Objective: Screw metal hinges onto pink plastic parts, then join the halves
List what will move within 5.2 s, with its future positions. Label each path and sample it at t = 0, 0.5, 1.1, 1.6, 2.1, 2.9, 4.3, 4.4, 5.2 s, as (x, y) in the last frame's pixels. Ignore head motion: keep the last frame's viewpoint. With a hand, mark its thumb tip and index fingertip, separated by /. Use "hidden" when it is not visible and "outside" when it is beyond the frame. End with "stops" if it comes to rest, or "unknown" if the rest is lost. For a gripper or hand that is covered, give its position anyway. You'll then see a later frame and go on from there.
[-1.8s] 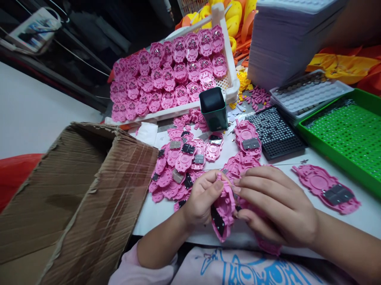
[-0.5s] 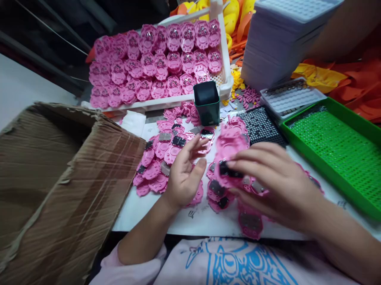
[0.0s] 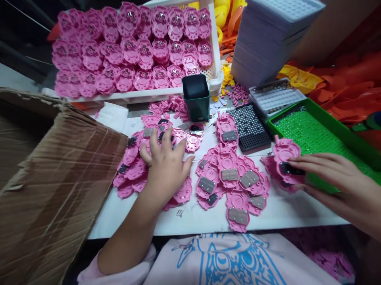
pink plastic shell with black plate: (289, 162) (274, 167) (273, 163) stops
pink plastic shell with black plate: (166, 138) (166, 138) (167, 138) (183, 139) (172, 128) (171, 156) (146, 166) (147, 166) (199, 184)
left hand: (192, 156)/(187, 144) (194, 159)/(193, 147) (189, 154)/(191, 155) (183, 147)/(185, 147) (158, 139)/(165, 137) (154, 139)/(160, 136) (148, 152)/(174, 134) (149, 151)/(176, 135) (197, 165)/(217, 169)
right hand: (302, 184)/(289, 165) (292, 184)/(277, 175) (296, 179)/(280, 167) unknown

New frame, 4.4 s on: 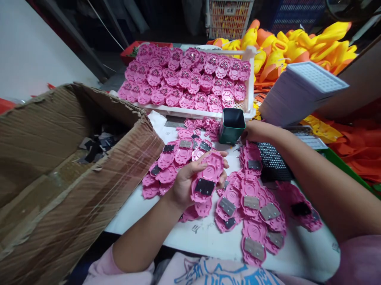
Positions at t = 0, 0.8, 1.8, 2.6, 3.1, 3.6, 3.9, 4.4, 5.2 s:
pink plastic shell with black plate: (207, 177) (240, 203) (244, 213) (240, 219) (237, 217) (231, 211) (257, 217) (254, 225) (225, 205)
left hand: (205, 164)/(224, 156) (235, 185)/(249, 193) (247, 193)/(253, 209) (239, 197)/(252, 208) unknown
right hand: (247, 139)/(242, 141) (262, 182)/(255, 183) (255, 186)/(251, 193) (261, 191)/(246, 190) (251, 200)/(238, 192) (257, 207)/(249, 207) (262, 214)/(251, 210) (215, 144)/(213, 149) (194, 129)/(193, 129)

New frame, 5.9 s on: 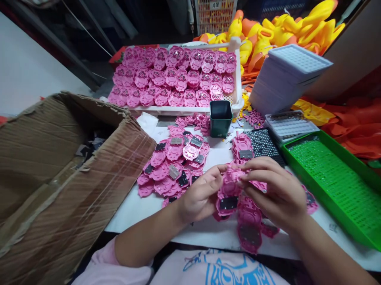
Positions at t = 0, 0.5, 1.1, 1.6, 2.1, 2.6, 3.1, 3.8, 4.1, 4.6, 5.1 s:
pink plastic shell with black plate: (229, 192) (232, 198) (225, 196) (219, 199) (222, 203) (219, 203) (224, 192) (225, 174) (292, 177) (289, 185) (286, 185)
small pink plastic hinge piece: (236, 170) (234, 181) (229, 178) (218, 179) (224, 183) (223, 184) (226, 174) hidden hidden hidden hidden
left hand: (223, 177)/(232, 169) (230, 180)/(228, 185) (226, 178)/(226, 182) (218, 182)/(221, 184) (223, 184)/(224, 185) (223, 184)/(222, 187) (222, 173)/(225, 179) (207, 161)/(214, 158) (203, 160)/(210, 154) stops
right hand: (243, 183)/(241, 182) (240, 191)/(239, 191) (235, 190)/(234, 184) (244, 195)/(239, 184) (244, 208)/(231, 194) (242, 208)/(230, 192) (228, 208)/(233, 177) (238, 200)/(230, 189) (303, 197)/(292, 180) (290, 201)/(287, 188) (291, 201)/(284, 188)

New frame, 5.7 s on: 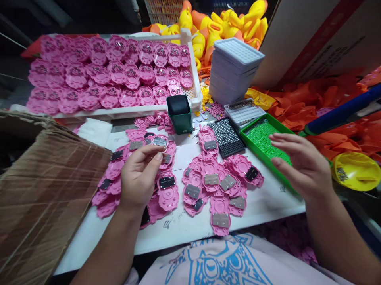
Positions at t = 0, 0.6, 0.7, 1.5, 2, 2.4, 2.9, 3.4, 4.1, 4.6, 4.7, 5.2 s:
pink plastic shell with black plate: hidden hidden (146, 136) (144, 142) (135, 204) (137, 219) (145, 184) (189, 163) (196, 184) (177, 189) (170, 196) (149, 219)
left hand: (161, 154)/(163, 149) (156, 139)/(156, 137) (158, 136)/(155, 136) (158, 153)/(141, 125) (145, 201)/(134, 177) (144, 217)/(131, 190) (147, 182)/(135, 158) (185, 161)/(175, 149) (195, 189)/(179, 179) (168, 215)/(162, 178) (160, 236)/(166, 172) (129, 269)/(161, 194)
right hand: (271, 159)/(271, 147) (252, 128)/(251, 126) (247, 131)/(245, 129) (215, 115)/(217, 115) (211, 118)/(213, 113) (209, 116)/(213, 113) (211, 157)/(209, 148) (212, 155)/(208, 156) (221, 164)/(215, 164) (182, 122)/(174, 132) (157, 135)/(166, 137) (165, 144)/(166, 137)

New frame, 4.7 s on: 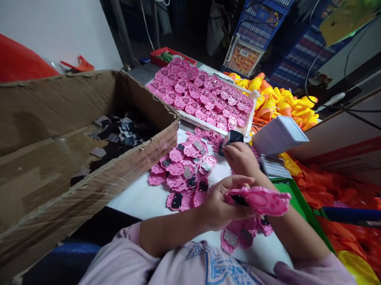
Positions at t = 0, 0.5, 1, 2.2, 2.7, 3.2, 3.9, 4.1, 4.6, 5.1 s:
pink plastic shell with black plate: (259, 201) (258, 207) (263, 206) (248, 200) (248, 205) (245, 202) (246, 212) (245, 214) (244, 190) (259, 192)
left hand: (256, 218)/(249, 186) (249, 224)/(255, 198) (254, 206)/(251, 189) (254, 208)/(247, 183) (257, 203)/(253, 189) (248, 187)/(253, 189) (254, 200)/(248, 202) (253, 199)/(245, 200) (246, 180)/(240, 183) (251, 192)/(251, 180)
right hand: (225, 152)/(224, 154) (209, 155)/(212, 151) (215, 153)/(216, 154) (253, 198)/(262, 194) (250, 194)/(253, 193) (247, 198)/(255, 194) (261, 218)/(266, 205) (262, 217)/(265, 204) (237, 202)/(245, 189) (256, 203)/(258, 194)

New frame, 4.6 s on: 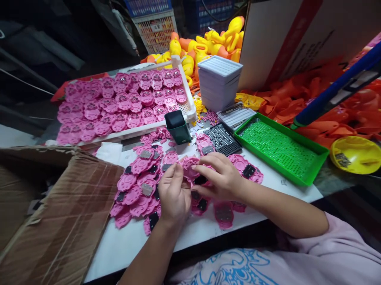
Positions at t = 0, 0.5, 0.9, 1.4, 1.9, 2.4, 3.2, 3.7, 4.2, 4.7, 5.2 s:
pink plastic shell with black plate: (193, 172) (201, 166) (254, 154) (259, 168) (255, 162) (257, 168) (257, 168) (257, 168) hidden hidden hidden
pink plastic shell with grey plate: (142, 161) (142, 161) (142, 161) (142, 161) (142, 161) (143, 159) (134, 155) (152, 149) (193, 173) (199, 190) (204, 197)
left hand: (182, 164)/(185, 169) (182, 176)/(188, 159) (187, 181)/(195, 164) (192, 182)/(200, 169) (198, 181)/(205, 171) (166, 170)/(162, 165) (132, 163)/(104, 150) (150, 163)/(116, 147) (175, 191)/(164, 158) (186, 172)/(214, 182) (193, 176)/(210, 184)
right hand: (194, 189)/(192, 171) (205, 179)/(202, 168) (260, 161)/(257, 163) (257, 163)/(255, 168) (260, 170)/(256, 170) (260, 170)/(259, 165) (207, 126)/(209, 121) (201, 121)/(202, 116) (216, 145)/(215, 143) (198, 167)/(198, 168) (200, 173)/(204, 178)

